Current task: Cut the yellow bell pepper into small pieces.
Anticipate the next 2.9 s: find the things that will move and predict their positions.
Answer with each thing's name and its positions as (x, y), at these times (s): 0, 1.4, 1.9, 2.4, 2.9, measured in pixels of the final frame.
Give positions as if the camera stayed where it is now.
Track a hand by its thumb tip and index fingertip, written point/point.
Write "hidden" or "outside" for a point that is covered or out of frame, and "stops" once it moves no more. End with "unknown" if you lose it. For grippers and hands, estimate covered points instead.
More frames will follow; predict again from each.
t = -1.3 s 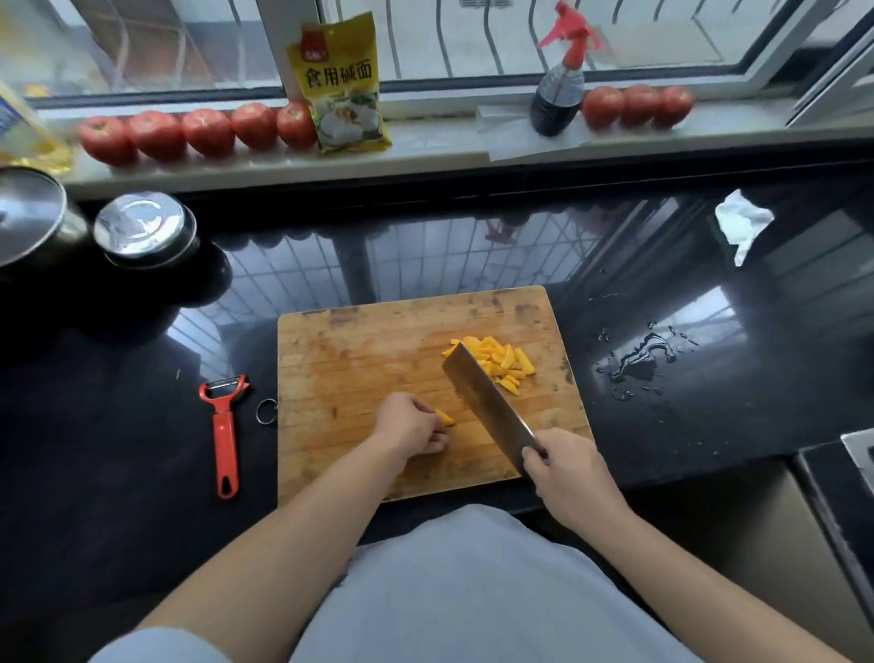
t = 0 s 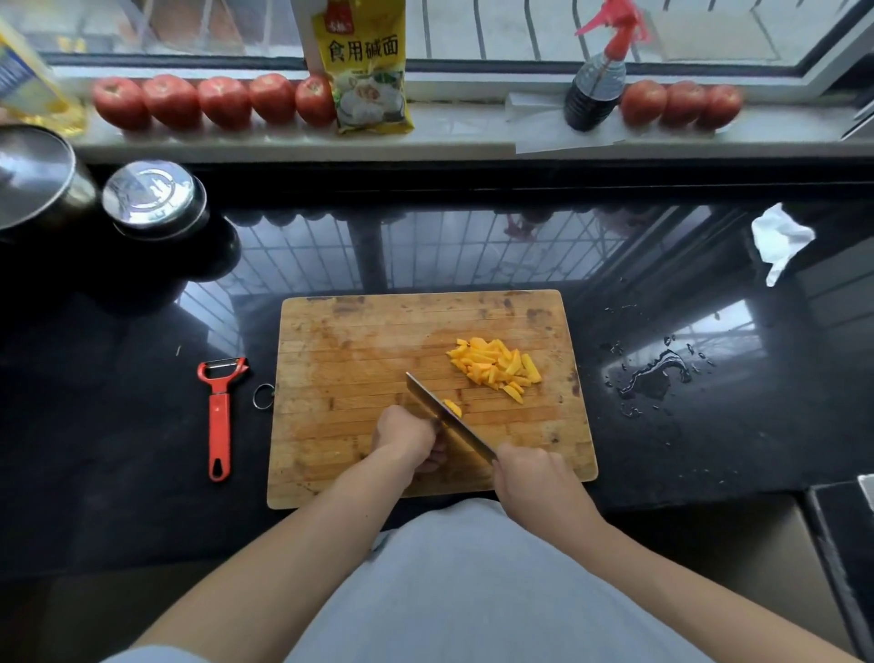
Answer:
cleaver with wooden handle: (460, 425) (406, 376) (371, 384) (364, 394) (364, 394)
small yellow bell pepper strip: (451, 409) (411, 355) (372, 357) hidden hidden
left hand: (435, 420)/(438, 437) (300, 435)/(306, 432) (300, 441)/(315, 436) stops
right hand: (497, 456)/(502, 471) (436, 428)/(423, 407) (389, 445)/(382, 418) (369, 349)/(372, 345) (399, 378)/(383, 349)

